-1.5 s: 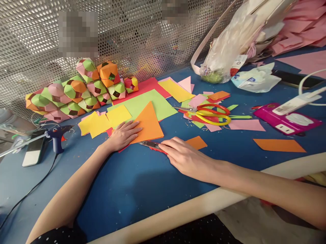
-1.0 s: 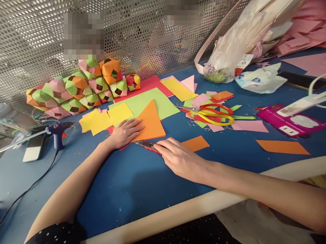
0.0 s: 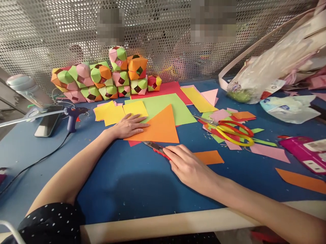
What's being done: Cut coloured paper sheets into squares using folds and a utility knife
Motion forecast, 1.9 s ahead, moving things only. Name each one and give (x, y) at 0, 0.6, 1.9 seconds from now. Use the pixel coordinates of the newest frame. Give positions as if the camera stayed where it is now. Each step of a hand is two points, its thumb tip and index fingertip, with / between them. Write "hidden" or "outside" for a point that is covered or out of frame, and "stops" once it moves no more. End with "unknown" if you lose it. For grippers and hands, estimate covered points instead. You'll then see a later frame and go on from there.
red utility knife: (159, 150) (152, 150) (140, 156)
right hand: (173, 160)/(161, 152) (165, 160)/(153, 152) (154, 154)/(147, 144)

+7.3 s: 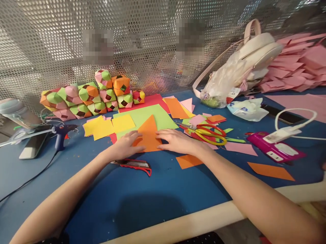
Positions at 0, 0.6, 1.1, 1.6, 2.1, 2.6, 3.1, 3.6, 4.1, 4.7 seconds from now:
orange square paper sheet: (148, 136) (149, 135) (149, 139) (147, 141) (144, 138) (133, 125) (125, 128) (126, 129) (129, 132) (140, 161)
red utility knife: (133, 165) (133, 165) (133, 165) (133, 165) (133, 165) (133, 165) (127, 171) (156, 124) (164, 126) (154, 140)
left hand: (146, 147)/(144, 136) (146, 149)/(145, 138) (136, 138)/(138, 140) (137, 140)/(139, 140) (135, 137)/(136, 137) (109, 122)/(107, 123) (101, 118)/(104, 118) (106, 122)/(107, 122) (115, 130)/(114, 125) (113, 159)/(109, 153)
right hand: (158, 147)/(156, 141) (156, 132)/(154, 126) (160, 127)/(156, 122) (159, 134)/(156, 125) (158, 139)/(153, 129) (161, 135)/(152, 134) (137, 165)/(132, 153) (162, 128)/(156, 123) (160, 126)/(159, 122) (152, 147)/(152, 140)

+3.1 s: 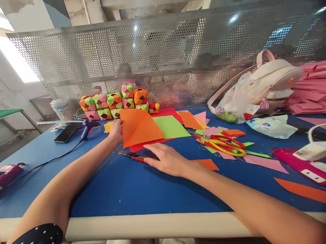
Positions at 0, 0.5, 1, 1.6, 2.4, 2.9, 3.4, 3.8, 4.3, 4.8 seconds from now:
orange square paper sheet: (140, 127) (140, 130) (144, 130) (151, 154) (146, 155) (146, 157) (146, 154) (138, 162) (146, 176) (150, 176)
red utility knife: (138, 157) (168, 123) (176, 127) (181, 130) stops
left hand: (122, 115)/(124, 116) (125, 120)/(125, 121) (131, 125)/(132, 122) (127, 146)/(124, 142) (125, 142)/(122, 143) (125, 139)/(123, 137) (117, 132)/(122, 131) (115, 139)/(117, 138) (122, 176)/(122, 180) (135, 202)/(133, 194)
right hand: (147, 156)/(144, 146) (174, 130)/(170, 125) (173, 129)/(172, 127) (164, 144)/(164, 138) (162, 136)/(164, 133) (164, 138)/(163, 135) (164, 136)/(163, 133) (164, 148)/(164, 152) (170, 171)/(168, 174) (176, 169)/(177, 175)

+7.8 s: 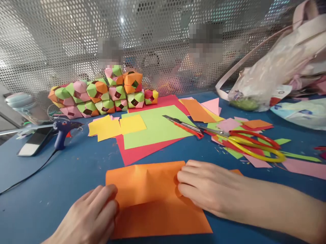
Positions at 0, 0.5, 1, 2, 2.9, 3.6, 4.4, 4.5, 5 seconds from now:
orange square paper sheet: (152, 197) (149, 180) (151, 186) (154, 173) (138, 166) (142, 165) (144, 159) stops
right hand: (192, 188)/(196, 202) (195, 179)/(190, 177) (211, 192)/(195, 191) (195, 158)/(189, 159) (189, 160)/(182, 163) (180, 160)/(176, 163) (186, 163)/(179, 163) (187, 162)/(181, 164) (187, 162)/(184, 166)

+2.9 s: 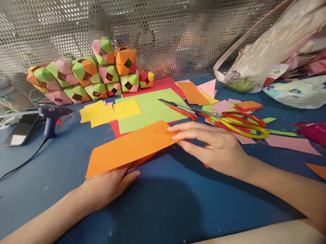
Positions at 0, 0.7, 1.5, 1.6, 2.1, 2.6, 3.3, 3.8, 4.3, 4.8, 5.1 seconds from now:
orange square paper sheet: (132, 149) (136, 148) (139, 143) (138, 142) (137, 142) (138, 142) (137, 142) (138, 142) (137, 143) (137, 143) (141, 145)
left hand: (136, 171)/(137, 160) (120, 205)/(133, 202) (116, 169)/(120, 165) (115, 169)/(119, 165) (115, 169)/(120, 164) (115, 168)/(119, 163) (115, 168)/(118, 163) (115, 168)/(118, 163) (115, 168)/(118, 163) (116, 167)/(118, 163) (103, 164)/(117, 160)
right hand: (182, 140)/(175, 143) (173, 141)/(169, 144) (178, 144)/(172, 145) (179, 143)/(174, 145) (180, 143)/(177, 147) (180, 147)/(177, 151) (187, 144)/(173, 151) (188, 143)/(173, 150) (189, 145)/(174, 152) (190, 145)/(174, 152) (189, 150)/(177, 156)

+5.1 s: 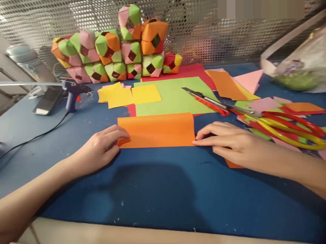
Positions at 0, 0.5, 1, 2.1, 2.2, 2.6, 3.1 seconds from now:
left hand: (118, 142)/(130, 140) (127, 146)/(130, 148) (139, 158)/(138, 163) (182, 186)/(161, 150) (181, 185)/(160, 150) (179, 182)/(159, 149) (178, 183)/(157, 150)
right hand: (211, 144)/(194, 148) (210, 143)/(195, 148) (205, 148)/(193, 150) (206, 152)/(188, 149) stops

